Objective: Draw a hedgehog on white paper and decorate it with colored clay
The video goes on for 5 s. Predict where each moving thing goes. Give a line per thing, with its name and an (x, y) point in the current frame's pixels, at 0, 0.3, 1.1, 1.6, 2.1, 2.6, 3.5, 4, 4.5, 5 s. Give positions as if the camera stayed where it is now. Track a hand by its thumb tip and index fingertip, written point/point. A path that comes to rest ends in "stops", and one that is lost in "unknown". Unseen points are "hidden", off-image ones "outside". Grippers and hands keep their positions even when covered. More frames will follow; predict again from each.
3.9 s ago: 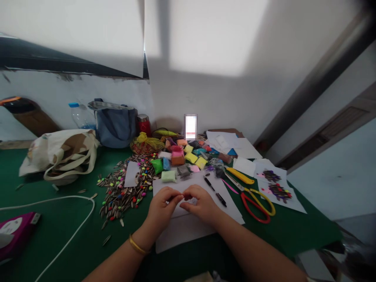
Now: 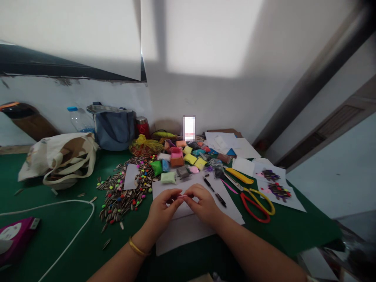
small pink clay piece: (182, 197) (182, 196) (182, 196) (183, 195) (185, 195) (188, 190) (180, 206) stops
left hand: (182, 198)/(182, 194) (181, 197)/(181, 198) (182, 197)/(181, 198) (183, 198)/(182, 198) (183, 198)/(182, 195) (175, 198)/(178, 192) (172, 223)/(175, 202) (175, 223)/(183, 205) stops
right hand: (183, 197)/(185, 200) (184, 197)/(183, 198) (183, 197)/(184, 199) (183, 198)/(183, 196) (185, 195)/(185, 195) (191, 187)/(189, 186) (182, 202)/(180, 204) (183, 198)/(179, 199) (189, 196)/(183, 196) (188, 201)/(182, 199)

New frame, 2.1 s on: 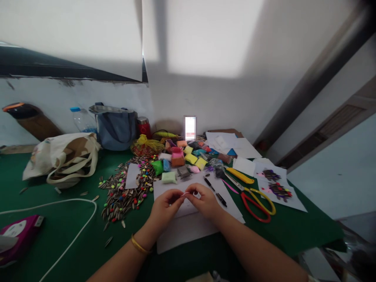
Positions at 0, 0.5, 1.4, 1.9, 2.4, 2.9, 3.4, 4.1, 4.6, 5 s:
small pink clay piece: (186, 194) (189, 189) (181, 205) stops
left hand: (184, 197)/(183, 194) (176, 197)/(179, 192) (173, 222)/(176, 202) (176, 222)/(184, 204) stops
right hand: (186, 194)/(186, 194) (191, 186)/(190, 185) (182, 201)/(181, 203) (184, 197)/(180, 199) (190, 195)/(183, 195) (188, 200)/(182, 198) (189, 204)/(180, 200) stops

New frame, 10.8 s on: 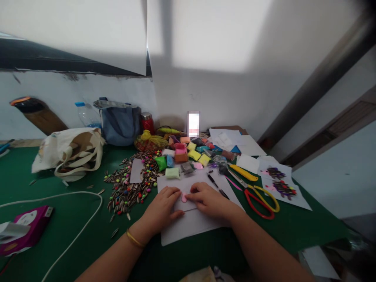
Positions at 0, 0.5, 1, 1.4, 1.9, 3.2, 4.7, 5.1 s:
left hand: (181, 213)/(184, 196) (183, 210)/(184, 198) (184, 197)/(181, 199) (184, 198)/(183, 199) (183, 199)/(183, 199) (182, 199)/(183, 200) (180, 199)/(183, 198) (183, 199)/(183, 200)

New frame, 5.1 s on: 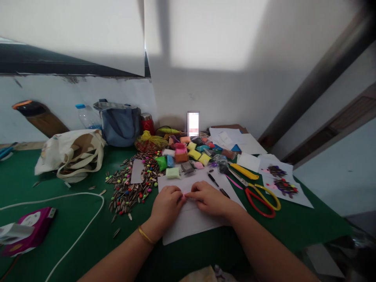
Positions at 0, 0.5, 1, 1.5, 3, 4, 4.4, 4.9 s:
small pink clay piece: (185, 195) (184, 196) (184, 196) (184, 196) (184, 196) (187, 208) (185, 215) (191, 200)
small white paper with hedgehog drawing: (190, 203) (190, 203) (190, 203) (190, 203) (190, 203) (186, 205) (186, 212) (191, 200)
pink plastic sculpting tool: (234, 183) (234, 183) (217, 187) (199, 191) (192, 199) (193, 187) (185, 188) (189, 171)
left hand: (184, 199)/(184, 199) (183, 200)/(184, 198) (179, 203)/(182, 197) (181, 204)/(184, 201) (179, 200)/(181, 200) (180, 212)/(179, 214) (177, 219)/(182, 222) (183, 220)/(191, 214)
right hand: (198, 202)/(184, 197) (206, 190)/(199, 187) (237, 182)/(233, 182) (197, 193)/(195, 191) (191, 202)/(187, 202) (194, 187)/(192, 187) (187, 191)/(183, 191) (186, 175)/(184, 174)

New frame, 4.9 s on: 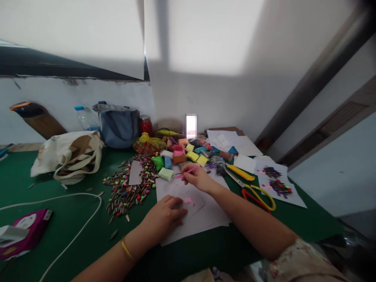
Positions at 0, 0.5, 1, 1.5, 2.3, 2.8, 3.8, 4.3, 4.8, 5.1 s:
pink plastic sculpting tool: (187, 172) (199, 200) (198, 201) (198, 204) (196, 207) (204, 202) (202, 207) (199, 216) (201, 213) (206, 212)
left hand: (181, 221)/(188, 215) (185, 214)/(188, 215) (185, 212)/(188, 212) (185, 212)/(188, 212) (185, 213)/(188, 212) (187, 212)/(187, 213) (186, 213)/(194, 202) stops
right hand: (184, 176)/(182, 175) (201, 201)/(197, 201) (201, 202)/(196, 203) (200, 206)/(195, 207) (207, 212)/(201, 215) (203, 202)/(200, 203) (201, 206)/(199, 208) (199, 209)/(197, 214) (204, 209)/(201, 213) (207, 209)/(203, 212)

